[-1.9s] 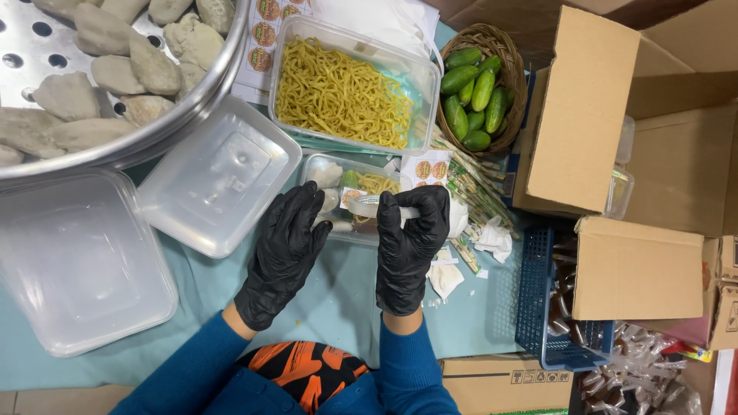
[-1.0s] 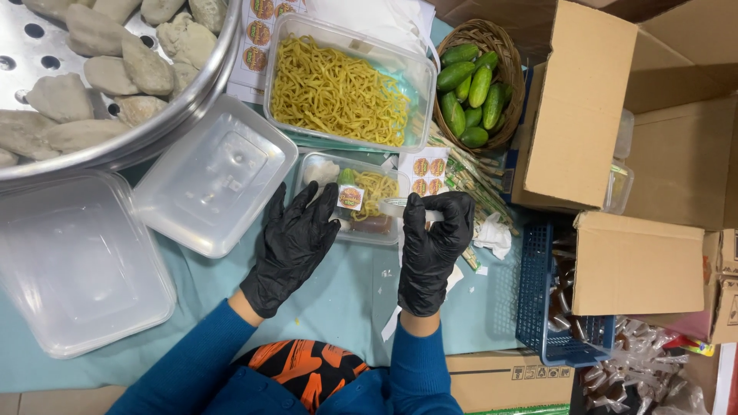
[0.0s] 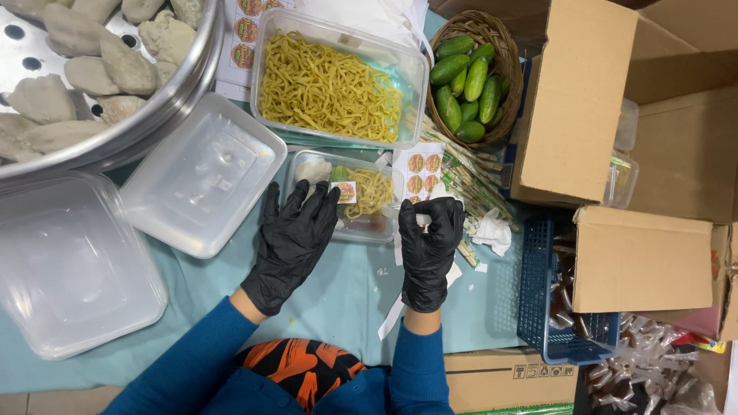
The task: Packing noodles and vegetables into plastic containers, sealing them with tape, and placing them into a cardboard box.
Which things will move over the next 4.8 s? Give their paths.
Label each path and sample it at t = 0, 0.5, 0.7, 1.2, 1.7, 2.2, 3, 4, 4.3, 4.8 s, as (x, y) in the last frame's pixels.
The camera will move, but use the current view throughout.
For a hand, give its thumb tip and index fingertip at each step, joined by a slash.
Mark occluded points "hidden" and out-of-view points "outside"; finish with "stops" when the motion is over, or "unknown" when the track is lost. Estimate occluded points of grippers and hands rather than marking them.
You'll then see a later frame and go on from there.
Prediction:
roll of clear tape: (415, 214) (415, 215) (415, 217) (411, 210) (395, 199) (417, 208) (415, 217) (432, 231) (442, 233) (441, 237)
square logo sticker: (344, 193) (345, 192) (347, 195) (348, 196) (346, 195) (351, 202) (361, 214) (349, 201) (347, 198) (342, 196)
left hand: (344, 235)/(333, 189) (350, 232)/(334, 184) (356, 220)/(338, 170) (359, 208)/(340, 156) (356, 208)/(354, 176) (347, 213)/(348, 179) (361, 229)/(369, 199) (353, 207)/(355, 181) (349, 207)/(348, 180) (342, 222)/(349, 195)
right hand: (405, 201)/(416, 209) (408, 204)/(420, 211) (406, 205)/(418, 214) (405, 199)/(418, 204) (387, 181)/(406, 198) (415, 201)/(429, 207) (416, 205)/(431, 215) (440, 223)/(444, 229) (472, 232)/(470, 234) (487, 240)/(476, 241)

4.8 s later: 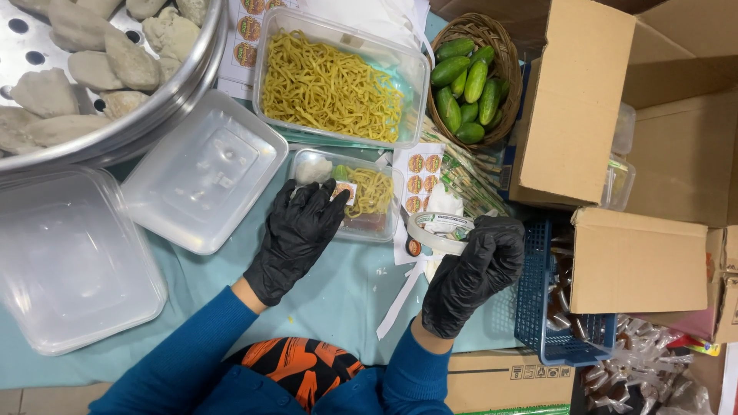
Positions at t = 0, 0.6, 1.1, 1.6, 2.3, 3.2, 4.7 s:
roll of clear tape: (443, 233) (440, 231) (439, 231) (445, 244) (405, 213) (385, 211) (420, 212)
left hand: (343, 219)/(350, 192) (341, 213)/(351, 193) (363, 230)/(352, 184) (380, 226)/(371, 192) (342, 196)/(326, 188) (333, 192)/(320, 165) (351, 228)/(355, 194)
right hand: (489, 236)/(478, 237) (485, 234)/(473, 234) (473, 228)/(474, 232) (461, 238)/(478, 239) (408, 199)/(420, 206) (381, 199)/(396, 190) (410, 194)/(428, 186)

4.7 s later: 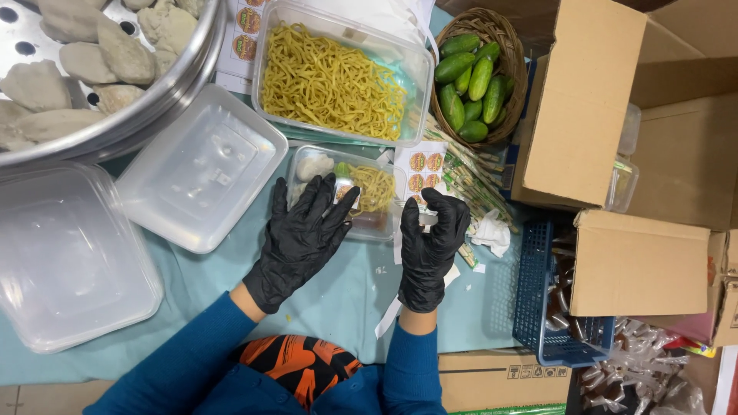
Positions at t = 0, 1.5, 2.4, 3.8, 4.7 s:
roll of clear tape: (420, 212) (415, 210) (385, 200) (383, 194) (385, 189)
black and orange scissors: hidden hidden (417, 235) (414, 235) (376, 246)
left hand: (349, 227)/(354, 192) (371, 233)/(368, 189) (363, 206)/(361, 184) (362, 199)/(360, 177) (363, 200)/(361, 176)
right hand: (410, 194)/(428, 186) (399, 194)/(413, 184) (428, 243)/(435, 229) (412, 239)/(422, 221) (359, 266)/(384, 246)

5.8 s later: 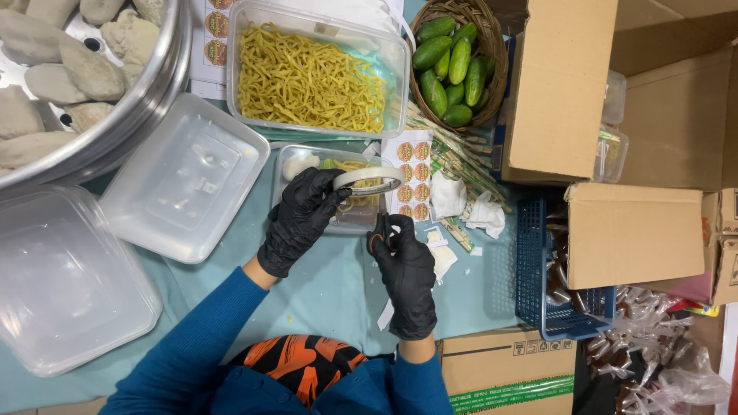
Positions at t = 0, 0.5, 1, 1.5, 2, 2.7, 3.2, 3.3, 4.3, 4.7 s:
roll of clear tape: (369, 181) (368, 181) (395, 183) (418, 186) stops
black and orange scissors: (383, 228) (420, 213) stops
left hand: (350, 194)/(342, 170) (351, 196)/(345, 177) (345, 194)/(339, 169) (314, 224)/(306, 194) (314, 215)/(289, 176) (307, 201)/(300, 165) (303, 202)/(308, 168) (307, 205)/(310, 173) (298, 196)/(300, 159) (300, 196)/(283, 157)
right hand: (375, 237)/(389, 226) (425, 222)/(433, 212) (409, 196)/(413, 188) (408, 207)/(417, 188) (378, 222)/(360, 192) (373, 211)/(368, 184) (321, 218)/(318, 192) (307, 222)/(310, 191) (392, 196)/(387, 172) (388, 192)/(392, 170)

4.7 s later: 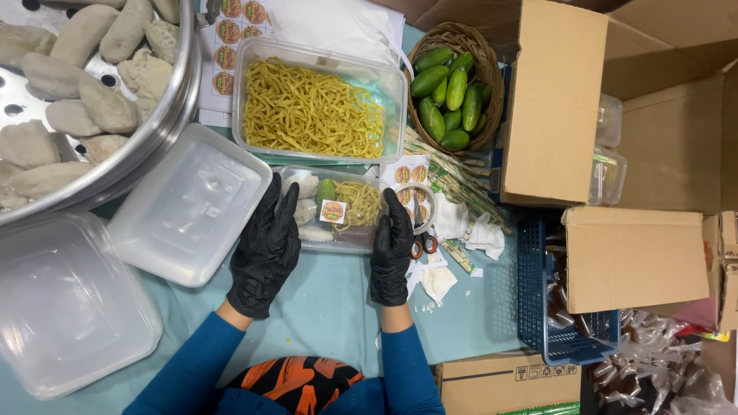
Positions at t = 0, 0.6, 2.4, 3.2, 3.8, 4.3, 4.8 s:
wrapped pair of chopsticks: hidden hidden hidden (459, 186) (434, 193) (341, 185) (349, 185)
right hand: (387, 214)/(391, 193) (467, 195)/(476, 177) (476, 190)/(469, 188) (455, 195)/(459, 181) (444, 201)/(432, 174) (375, 192)/(371, 171) (397, 192)/(424, 177)

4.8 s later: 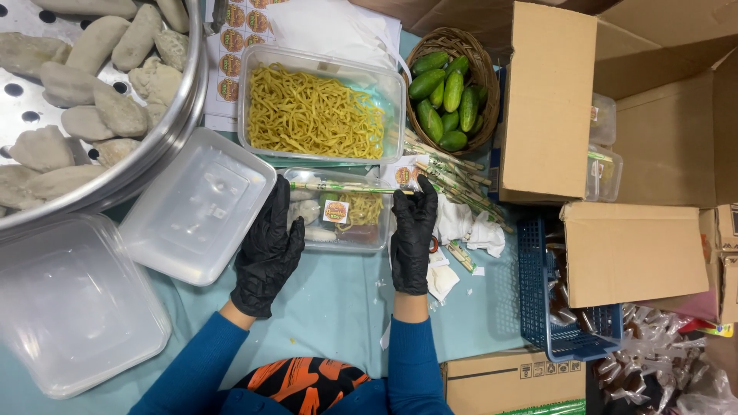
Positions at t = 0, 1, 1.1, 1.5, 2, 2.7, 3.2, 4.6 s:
right hand: (396, 193)/(422, 177) (422, 197)/(421, 187) (428, 196)/(426, 187) (420, 196)/(421, 188) (421, 194)/(426, 185) (415, 197)/(414, 191) (420, 190)/(411, 188) (425, 182)/(423, 172)

